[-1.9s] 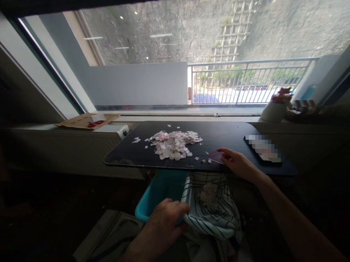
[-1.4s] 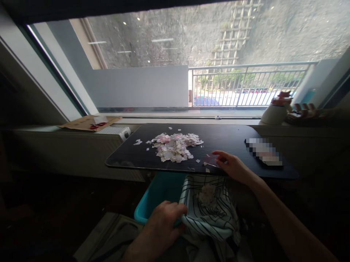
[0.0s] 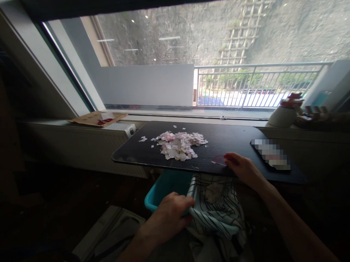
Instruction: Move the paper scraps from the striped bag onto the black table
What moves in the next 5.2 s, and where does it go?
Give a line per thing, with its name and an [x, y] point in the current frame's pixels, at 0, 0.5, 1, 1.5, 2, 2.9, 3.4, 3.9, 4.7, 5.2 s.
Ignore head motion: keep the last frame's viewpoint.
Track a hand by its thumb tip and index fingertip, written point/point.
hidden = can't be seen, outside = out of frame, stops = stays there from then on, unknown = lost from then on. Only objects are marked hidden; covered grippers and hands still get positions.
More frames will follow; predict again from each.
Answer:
pink transparent protractor: [219, 160] [219, 170] [222, 169] [217, 167] [206, 152] [206, 152] [210, 151] [213, 150] [208, 154] [205, 155]
teal plastic bin: [168, 189] [162, 189] [165, 189] [163, 189] [159, 191] stops
bin lined with striped bag: [215, 203] [208, 200] [212, 201] [210, 201] [205, 200] stops
left hand: [190, 217]/[193, 212] [185, 215]/[187, 211] [189, 215]/[191, 211] [185, 214]/[188, 209] [179, 220]/[184, 214] [177, 222]/[185, 216] stops
right hand: [226, 161]/[222, 158] [228, 172]/[222, 166] [230, 169]/[225, 165] [222, 165]/[218, 162] [210, 152]/[210, 148] [213, 153]/[212, 149] [217, 152]/[216, 149] [219, 151]/[218, 149] [216, 154]/[214, 151] [213, 155]/[211, 152]

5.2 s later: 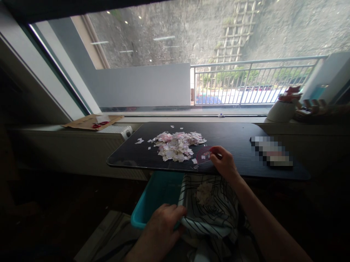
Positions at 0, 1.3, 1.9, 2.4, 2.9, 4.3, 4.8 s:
pink transparent protractor: [203, 155] [202, 155] [211, 154] [214, 160] [210, 162] [188, 165] [198, 156]
teal plastic bin: [159, 196] [158, 197] [159, 196] [159, 195] [159, 196] [168, 194] [158, 193]
bin lined with striped bag: [207, 204] [206, 204] [207, 204] [207, 203] [207, 203] [215, 209] [207, 202]
left hand: [179, 226]/[186, 221] [178, 227]/[186, 221] [178, 226]/[186, 220] [179, 226]/[187, 221] [179, 225]/[186, 219] [192, 223]/[195, 217] [180, 221]/[184, 214]
right hand: [212, 154]/[210, 151] [210, 154]/[208, 150] [216, 152]/[214, 150] [220, 158]/[219, 156] [217, 160]/[216, 158] [196, 163]/[195, 160] [204, 156]/[204, 152]

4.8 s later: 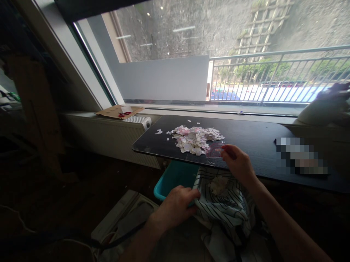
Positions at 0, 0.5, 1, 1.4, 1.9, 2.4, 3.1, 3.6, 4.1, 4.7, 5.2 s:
pink transparent protractor: [215, 151] [232, 151] stops
bin lined with striped bag: [221, 196] [216, 189] [219, 191] [219, 191] [216, 190] [218, 190] [220, 192] [220, 193] [216, 197] stops
left hand: [195, 207]/[199, 202] [191, 198]/[192, 193] [194, 201]/[196, 195] [195, 201]/[195, 195] [192, 201]/[193, 197] [190, 199]/[193, 196] [194, 201]/[195, 197] [196, 202]/[196, 196] [193, 204]/[194, 199] [192, 208]/[196, 205] [189, 209]/[194, 204]
right hand: [222, 152]/[222, 148] [241, 148]/[244, 141] [192, 238]/[189, 246] [193, 237]/[186, 243] [224, 181]/[220, 180] outside outside outside [213, 194]/[210, 198] [219, 178]/[215, 181] [223, 162]/[214, 157]

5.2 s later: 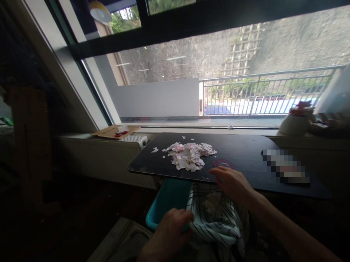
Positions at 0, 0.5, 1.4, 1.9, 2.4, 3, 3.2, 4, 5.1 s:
pink transparent protractor: [223, 163] [222, 161] [207, 162] [216, 165] [220, 169] [224, 171] [221, 168] [207, 162] [211, 166]
teal plastic bin: [169, 202] [171, 201] [170, 201] [170, 201] [170, 201] [174, 199] [187, 199] [172, 199] [176, 200]
bin lined with striped bag: [215, 213] [218, 211] [217, 210] [217, 212] [217, 211] [221, 212] [235, 219] [220, 212] [223, 214]
left hand: [188, 231]/[193, 225] [191, 230]/[195, 225] [190, 229]/[195, 224] [189, 229]/[195, 224] [189, 229]/[195, 224] [195, 231]/[199, 226] [208, 232]/[211, 230] [195, 228]/[196, 223] [199, 231]/[200, 228]
right hand: [218, 176]/[208, 171] [227, 165]/[227, 157] [214, 163]/[211, 163] [221, 165]/[219, 165] [226, 169]/[224, 169] [229, 172]/[228, 171] [226, 170]/[225, 170] [212, 165]/[210, 162] [217, 167]/[217, 165]

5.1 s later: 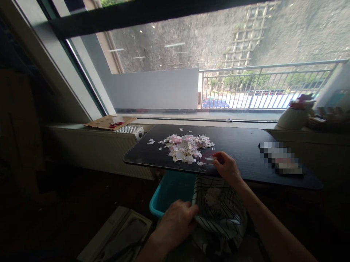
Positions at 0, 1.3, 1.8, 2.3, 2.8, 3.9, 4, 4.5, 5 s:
pink transparent protractor: [208, 159] [212, 160] [206, 161] [196, 168] [199, 161] [219, 166] [219, 166] [221, 169] [222, 167]
teal plastic bin: [172, 191] [173, 191] [173, 192] [173, 192] [174, 191] [166, 191] stops
bin lined with striped bag: [218, 205] [219, 205] [219, 205] [219, 207] [219, 204] [212, 200] stops
left hand: [194, 220]/[195, 218] [194, 221]/[196, 217] [194, 221]/[195, 217] [194, 221]/[196, 216] [195, 222]/[196, 217] [185, 218]/[190, 213] [185, 219]/[190, 212] [186, 216]/[191, 211] [185, 215]/[190, 210]
right hand: [214, 159]/[214, 158] [217, 159]/[217, 159] [213, 161]/[212, 158] [204, 171]/[201, 167] [204, 163]/[203, 159] [225, 167]/[223, 165] [225, 167]/[222, 164] [229, 170]/[226, 168] [229, 171]/[227, 168]

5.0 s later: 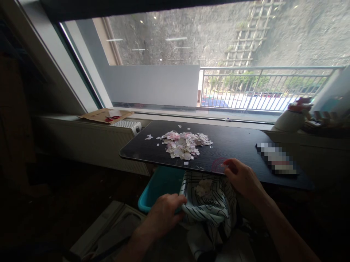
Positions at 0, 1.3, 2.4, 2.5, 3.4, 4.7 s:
pink transparent protractor: [219, 166] [202, 154] [202, 155] [203, 159] [192, 162] [212, 157]
teal plastic bin: [161, 187] [160, 188] [170, 188] stops
bin lined with striped bag: [207, 197] [206, 199] [214, 204] [215, 204] [215, 205] [213, 203]
left hand: [181, 212]/[186, 207] [178, 217]/[183, 212] [189, 220]/[193, 214] stops
right hand: [227, 170]/[224, 166] [207, 158]/[205, 155] [206, 157]/[205, 155] [209, 161]/[208, 159] [198, 164]/[196, 162] [216, 159]/[214, 158]

